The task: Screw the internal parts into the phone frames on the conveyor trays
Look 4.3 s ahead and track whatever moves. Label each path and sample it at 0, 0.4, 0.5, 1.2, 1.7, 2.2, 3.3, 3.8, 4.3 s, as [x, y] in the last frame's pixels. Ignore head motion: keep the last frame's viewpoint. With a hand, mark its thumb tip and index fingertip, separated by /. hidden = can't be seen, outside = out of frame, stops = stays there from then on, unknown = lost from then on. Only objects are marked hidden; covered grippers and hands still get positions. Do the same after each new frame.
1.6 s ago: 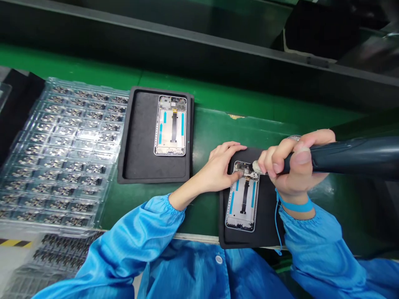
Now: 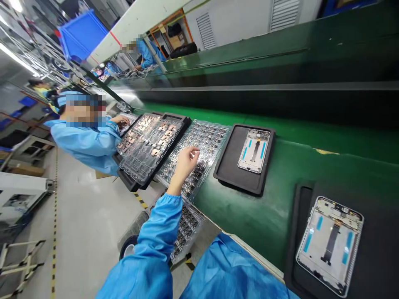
small dark phone component: hidden [210, 147] [214, 144] [336, 272] [329, 270] [328, 269] [346, 247] stops
phone frame with blue strips: [330, 245] [330, 245] [330, 245] [330, 245] [330, 245] [321, 229] [338, 210] stops
black foam tray with pad: [346, 245] [346, 245] [346, 245] [346, 245] [346, 245] [346, 241] [363, 224] stops
left hand: [199, 153]/[201, 152] [215, 147]/[208, 146] [215, 141]/[209, 142] [328, 267]/[329, 269] [315, 259]/[313, 259] [310, 255]/[310, 259] [326, 238]/[336, 225] [330, 241]/[351, 226] [328, 238]/[353, 225]

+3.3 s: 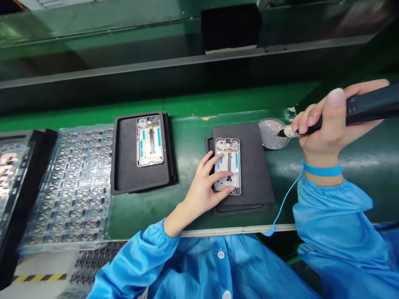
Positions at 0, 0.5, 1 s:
black electric screwdriver: [351, 110] [348, 104] [341, 105]
left hand: [229, 190]/[230, 177] [232, 190]/[237, 172] [230, 189]/[237, 171]
right hand: [329, 96]/[337, 103] [313, 93]/[318, 105] [309, 96]/[315, 107]

